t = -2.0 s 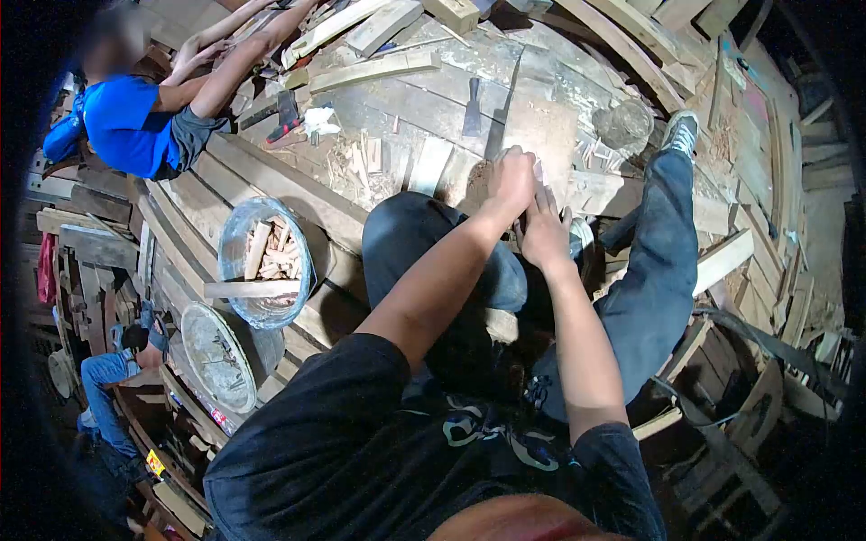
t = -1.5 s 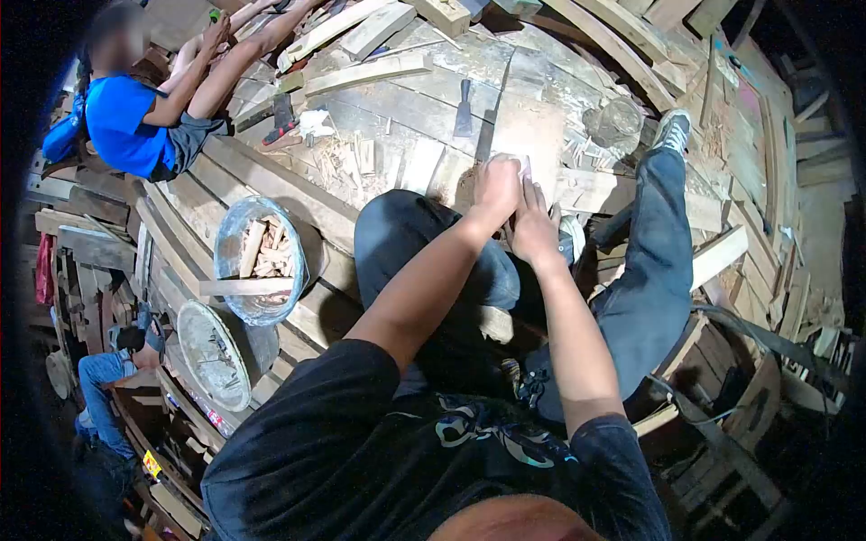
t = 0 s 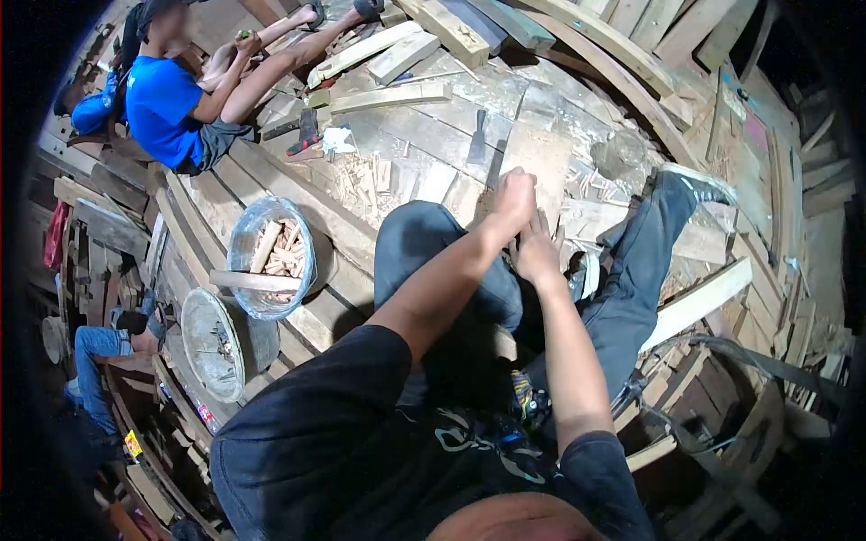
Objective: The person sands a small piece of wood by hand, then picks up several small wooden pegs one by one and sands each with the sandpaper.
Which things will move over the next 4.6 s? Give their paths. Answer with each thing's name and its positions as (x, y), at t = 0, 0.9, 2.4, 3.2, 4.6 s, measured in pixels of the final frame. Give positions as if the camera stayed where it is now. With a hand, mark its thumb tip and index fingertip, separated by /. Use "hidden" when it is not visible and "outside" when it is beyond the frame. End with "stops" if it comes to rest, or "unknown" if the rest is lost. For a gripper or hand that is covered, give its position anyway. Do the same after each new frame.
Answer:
small wooden peg: hidden hidden (534, 162) (530, 185) (544, 189)
left hand: (528, 190)/(529, 187) (519, 193)/(521, 185) (530, 164)/(538, 157) (522, 168)/(526, 160) (535, 195)/(541, 186)
right hand: (514, 245)/(525, 208) (514, 241)/(528, 207) (529, 184)/(531, 172) (540, 198)/(546, 194) (559, 194)/(567, 183)

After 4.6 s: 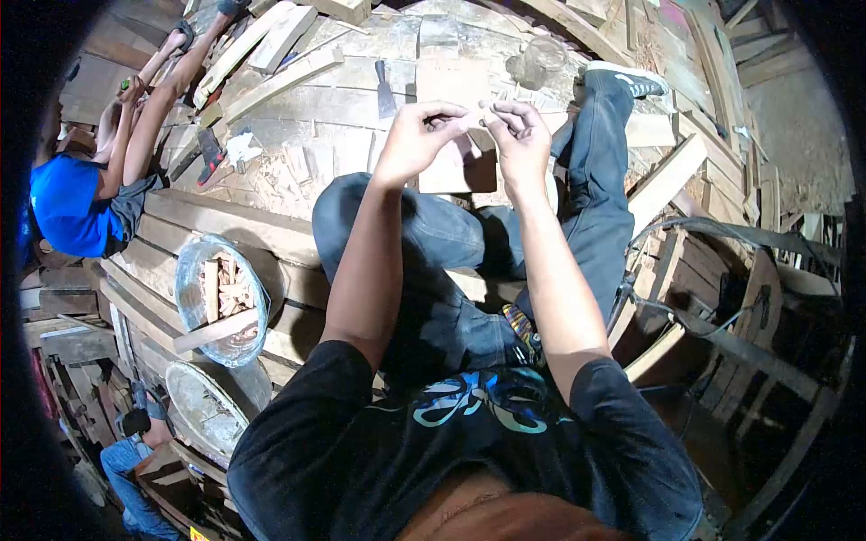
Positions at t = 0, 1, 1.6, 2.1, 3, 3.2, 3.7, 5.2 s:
small wooden peg: (472, 119) (379, 105) hidden hidden hidden hidden hidden hidden
pinkish sandpaper sheet: (475, 142) (452, 136) (459, 138) (466, 134) (470, 134) (469, 131) (469, 132) (478, 132)
left hand: (465, 128)/(468, 116) (388, 107)/(388, 110) (444, 137)/(441, 127) (451, 135)/(449, 128) (447, 135)/(449, 125) (449, 128)/(452, 117) (450, 137)/(448, 129) (455, 123)/(453, 115)
right hand: (490, 119)/(496, 105) (451, 173)/(460, 141) (447, 179)/(458, 145) (453, 182)/(460, 142) stops

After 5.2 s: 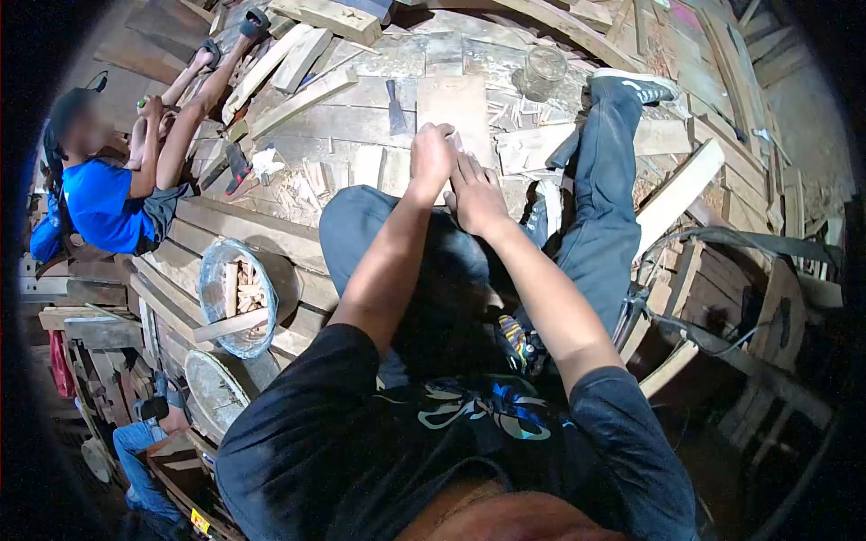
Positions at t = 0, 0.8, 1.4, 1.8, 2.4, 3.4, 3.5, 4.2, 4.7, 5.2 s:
small wooden peg: hidden hidden hidden hidden hidden hidden hidden (469, 159) (455, 161) (442, 148)
left hand: (450, 138)/(448, 130) (447, 138)/(446, 128) (445, 147)/(444, 139) (446, 145)/(444, 137) (445, 143)/(443, 136) (434, 117)/(434, 103) (435, 116)/(438, 99) (458, 166)/(463, 158) (439, 164)/(438, 157) (437, 152)/(439, 147)
right hand: (449, 195)/(456, 160) (448, 196)/(455, 161) (451, 195)/(456, 159) (453, 192)/(457, 158) (456, 186)/(456, 159) (454, 187)/(456, 162) (459, 163)/(464, 139) (486, 157)/(481, 154) (475, 162)/(473, 158) (461, 160)/(458, 155)

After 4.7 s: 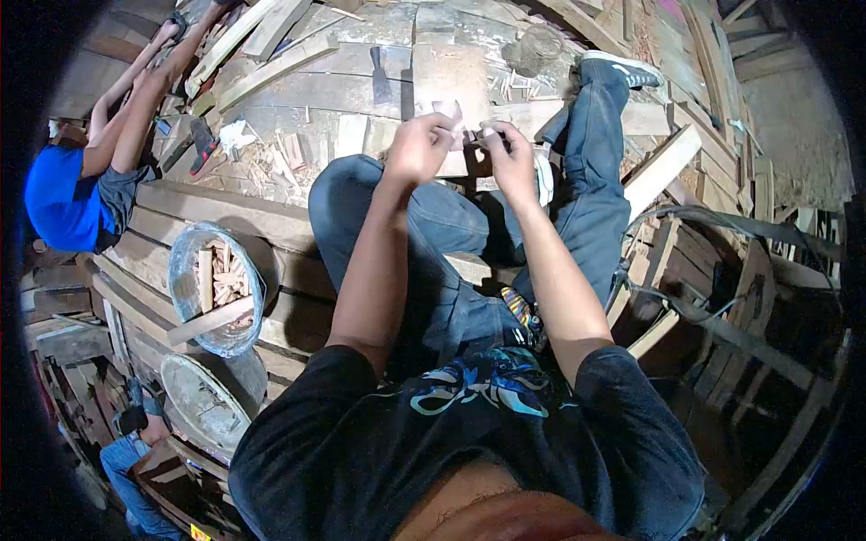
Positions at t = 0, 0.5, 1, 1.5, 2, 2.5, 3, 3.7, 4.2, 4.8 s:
small wooden peg: (464, 131) (453, 117) (490, 127) (500, 133) (500, 143) (496, 133) (493, 129) (490, 141) (510, 146) (502, 145)
pinkish sandpaper sheet: (449, 119) (477, 113) (532, 110) (544, 119) (543, 118) (540, 120) (539, 124) (538, 122) (551, 127) (542, 130)
left hand: (448, 133)/(446, 126) (448, 121)/(448, 115) (486, 137)/(489, 119) (494, 143)/(493, 132) (497, 149)/(496, 141) (488, 143)/(487, 134) (492, 134)/(489, 129) (491, 139)/(490, 133) (505, 151)/(509, 141) (498, 148)/(499, 141)
right hand: (486, 133)/(483, 129) (471, 130)/(466, 125) (535, 114)/(513, 93) (548, 123)/(529, 97) (548, 123)/(530, 99) (534, 120)/(518, 102) (534, 121)/(515, 102) (530, 120)/(514, 101) (546, 126)/(536, 106) (533, 132)/(524, 116)

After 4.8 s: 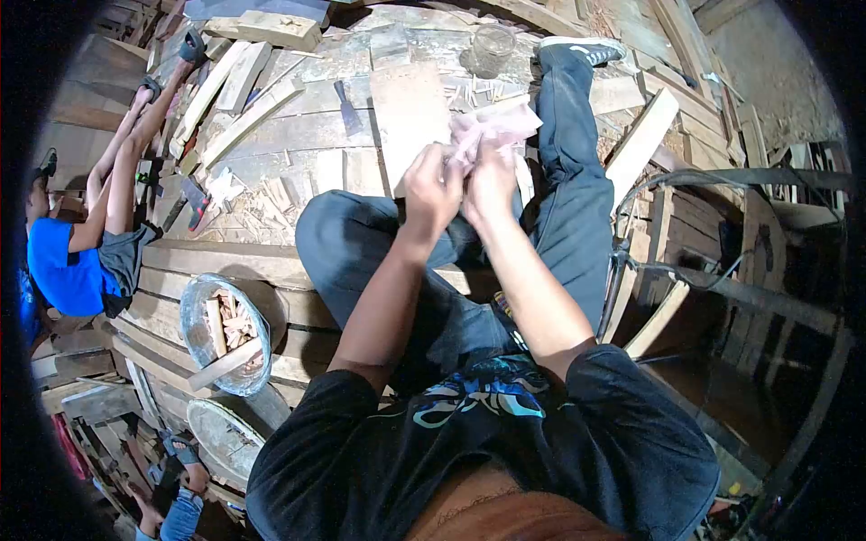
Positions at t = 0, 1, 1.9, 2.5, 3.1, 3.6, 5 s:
small wooden peg: (457, 153) (465, 155) (470, 162) hidden hidden (463, 160) (443, 141)
pinkish sandpaper sheet: (497, 128) (500, 128) (501, 127) (494, 129) (492, 127) (492, 126) (435, 168)
left hand: (454, 157)/(453, 149) (462, 162)/(460, 152) (465, 166)/(464, 158) (460, 162)/(458, 153) (456, 158)/(454, 153) (460, 163)/(458, 160) (428, 138)/(429, 127)
right hand: (486, 133)/(476, 119) (492, 132)/(483, 118) (498, 128)/(486, 114) (483, 135)/(475, 119) (481, 133)/(472, 121) (483, 131)/(473, 118) (459, 137)/(455, 136)

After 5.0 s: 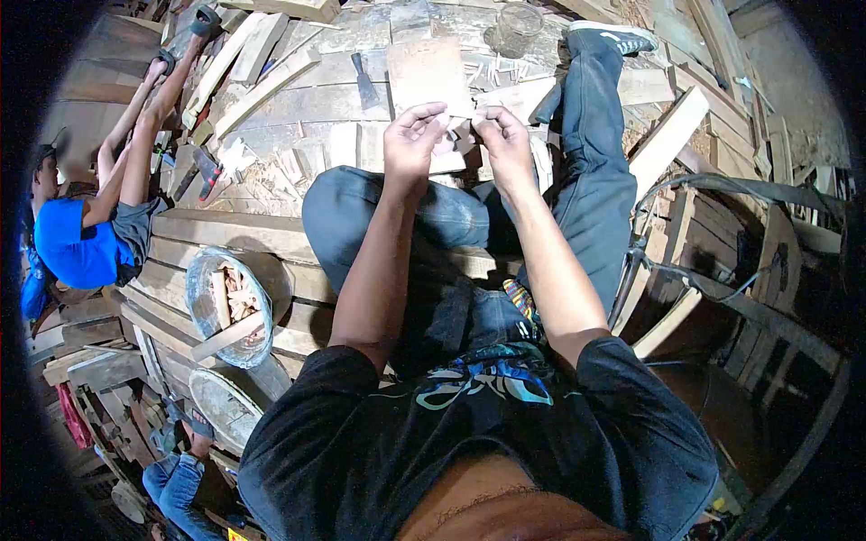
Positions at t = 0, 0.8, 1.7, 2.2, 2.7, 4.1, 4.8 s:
pinkish sandpaper sheet: (448, 150) (434, 136) (441, 142) (437, 136) (434, 137) (445, 133) (441, 127)
left hand: (443, 118)/(444, 106) (411, 124)/(408, 114) (437, 129)/(431, 124) (432, 129)/(425, 126) (433, 133)/(426, 128) (437, 128)/(431, 123) (437, 125)/(432, 121)
right hand: (475, 118)/(472, 117) (447, 160)/(447, 145) (451, 180)/(450, 143) (450, 180)/(448, 144) (450, 181)/(448, 149) (501, 127)/(508, 94) (468, 172)/(452, 144)

